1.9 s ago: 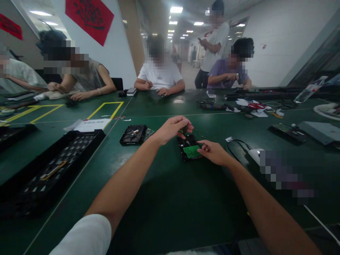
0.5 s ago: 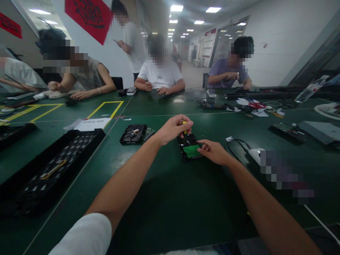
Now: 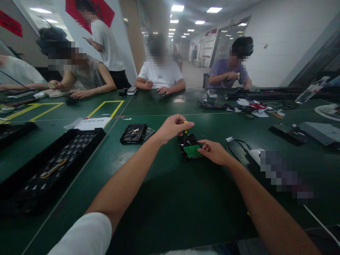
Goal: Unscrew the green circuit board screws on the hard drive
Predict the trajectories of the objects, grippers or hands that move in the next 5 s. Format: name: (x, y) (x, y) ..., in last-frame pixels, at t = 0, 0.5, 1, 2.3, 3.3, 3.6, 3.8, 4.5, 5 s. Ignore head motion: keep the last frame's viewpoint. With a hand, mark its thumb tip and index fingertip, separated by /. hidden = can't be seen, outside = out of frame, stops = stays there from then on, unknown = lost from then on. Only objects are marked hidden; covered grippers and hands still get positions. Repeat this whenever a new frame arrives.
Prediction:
left hand: (194, 123)/(187, 124) (187, 119)/(191, 122) (197, 127)/(187, 125) (197, 127)/(187, 126) (194, 123)/(193, 124) (196, 128)/(187, 125) (196, 129)/(187, 126) (189, 121)/(189, 123) (188, 118)/(190, 122)

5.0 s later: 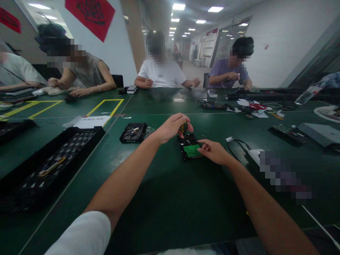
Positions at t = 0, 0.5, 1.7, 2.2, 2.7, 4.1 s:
left hand: (188, 117)/(190, 121) (192, 119)/(193, 125) (193, 121)/(189, 124) (197, 125)/(190, 124) (193, 120)/(192, 124) (196, 123)/(192, 125)

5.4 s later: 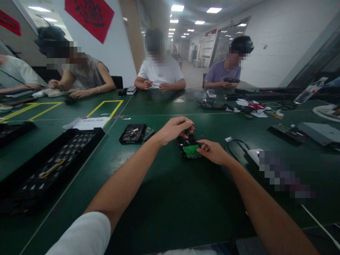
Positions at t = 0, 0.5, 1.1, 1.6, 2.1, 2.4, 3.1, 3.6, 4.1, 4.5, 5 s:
yellow and black screwdriver: (187, 131) (186, 131) (186, 129) (188, 130) (188, 130) (189, 130) (188, 129) (182, 121) (179, 121) (176, 119) (174, 117)
left hand: (194, 122)/(194, 126) (193, 121)/(193, 125) (191, 117)/(191, 122) (193, 118)/(193, 123) (194, 120)/(194, 124) (194, 121)/(194, 125) (195, 119)/(195, 124) (191, 123)/(192, 121) (186, 122)/(188, 121) (184, 119)/(185, 118) (181, 116)/(183, 116)
right hand: (198, 149)/(196, 142) (198, 149)/(196, 142) (208, 140)/(208, 135) (206, 140)/(204, 136) (205, 141)/(204, 141) (205, 143)/(204, 144) (205, 143)/(205, 145) (204, 144)/(204, 145) (206, 143)/(205, 146) (206, 143)/(205, 146) (206, 140)/(205, 143)

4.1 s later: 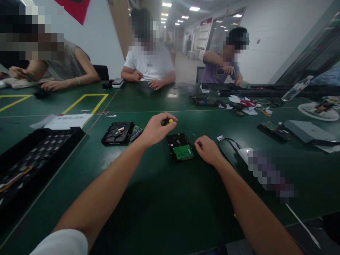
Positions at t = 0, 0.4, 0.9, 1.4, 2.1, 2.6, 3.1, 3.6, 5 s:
yellow and black screwdriver: (167, 122) (164, 119) (161, 117) (167, 118) (170, 121) (176, 126) (178, 130) (177, 129) (184, 135)
left hand: (175, 122)/(177, 121) (172, 119)/(174, 118) (169, 116)/(171, 116) (175, 119)/(177, 117) (178, 122)/(180, 120) (184, 127)/(187, 126) (188, 130)/(190, 131) (186, 129)/(190, 128) (192, 134)/(195, 128)
right hand: (197, 143)/(196, 145) (197, 143)/(197, 146) (197, 140)/(196, 143) (187, 146)/(186, 146) (182, 152)/(181, 152) (181, 151)/(182, 152) (181, 152)/(180, 153) (180, 153)/(179, 153) (186, 145)/(187, 139)

